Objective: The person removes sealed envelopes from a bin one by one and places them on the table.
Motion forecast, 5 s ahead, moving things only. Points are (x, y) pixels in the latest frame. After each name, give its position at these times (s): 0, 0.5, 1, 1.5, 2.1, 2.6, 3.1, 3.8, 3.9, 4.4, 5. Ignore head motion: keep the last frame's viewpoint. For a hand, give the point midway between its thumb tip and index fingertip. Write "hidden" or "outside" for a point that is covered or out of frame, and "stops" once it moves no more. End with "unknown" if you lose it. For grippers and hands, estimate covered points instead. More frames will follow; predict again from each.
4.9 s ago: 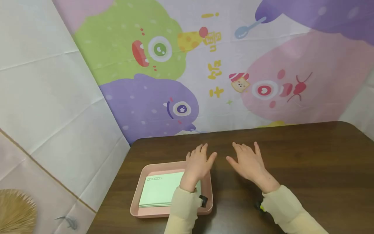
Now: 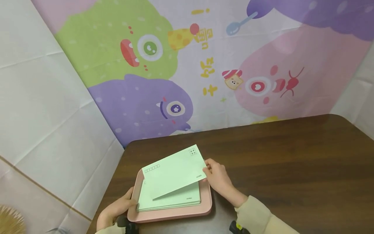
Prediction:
light green envelope: (175, 172) (176, 164) (178, 150) (185, 144) (186, 149) (183, 155) stops
right hand: (200, 164) (202, 159) (203, 150) (207, 147) (207, 150) (202, 153) (202, 155) (202, 156) (202, 156) (203, 156) (204, 151)

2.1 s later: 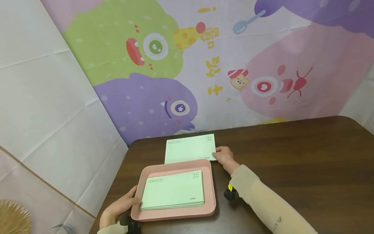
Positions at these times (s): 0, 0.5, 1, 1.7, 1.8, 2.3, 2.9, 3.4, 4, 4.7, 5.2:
light green envelope: (191, 149) (187, 155) (185, 156) (185, 157) (185, 157) (187, 154) stops
right hand: (211, 150) (206, 153) (206, 155) (206, 156) (206, 156) (207, 157) (208, 151) (202, 175) (197, 182) stops

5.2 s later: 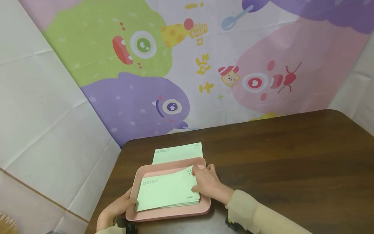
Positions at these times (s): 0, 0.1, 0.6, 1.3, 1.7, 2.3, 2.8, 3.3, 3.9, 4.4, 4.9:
light green envelope: (168, 189) (168, 188) (169, 186) (171, 183) (173, 178) (178, 169) (187, 157) (201, 143) (214, 137) (224, 134) (228, 135)
right hand: (192, 179) (191, 176) (193, 178) (194, 169) (197, 166) (203, 159) (211, 149) (225, 139) (238, 134) (246, 131) (250, 130)

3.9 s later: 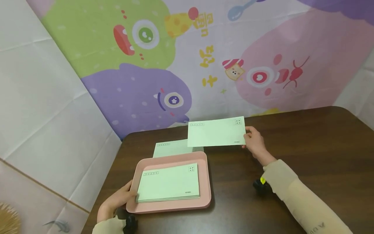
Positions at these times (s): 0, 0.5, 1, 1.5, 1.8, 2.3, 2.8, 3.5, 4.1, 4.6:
light green envelope: (216, 132) (226, 129) stops
right hand: (240, 130) (248, 127) (253, 126) (252, 125) (250, 126) (249, 127) (249, 128) (248, 129) (247, 128) (240, 134)

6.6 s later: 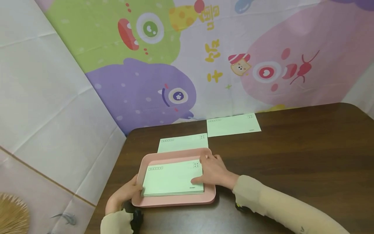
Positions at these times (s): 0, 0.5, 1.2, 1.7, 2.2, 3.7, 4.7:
light green envelope: (174, 177) (174, 177) (174, 178) (176, 178) (178, 177) (178, 169) (194, 157)
right hand: (194, 169) (195, 169) (196, 166) (197, 160) (198, 161) (202, 159) (218, 151)

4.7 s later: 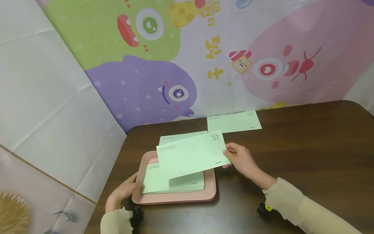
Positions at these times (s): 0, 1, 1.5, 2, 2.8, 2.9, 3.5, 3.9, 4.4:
light green envelope: (195, 155) (215, 146) (222, 143) (231, 138) (242, 133) (245, 132) (246, 141) (243, 143) (242, 142)
right hand: (219, 149) (239, 144) (245, 141) (255, 137) (266, 134) (269, 133) (269, 137) (263, 140) (262, 142)

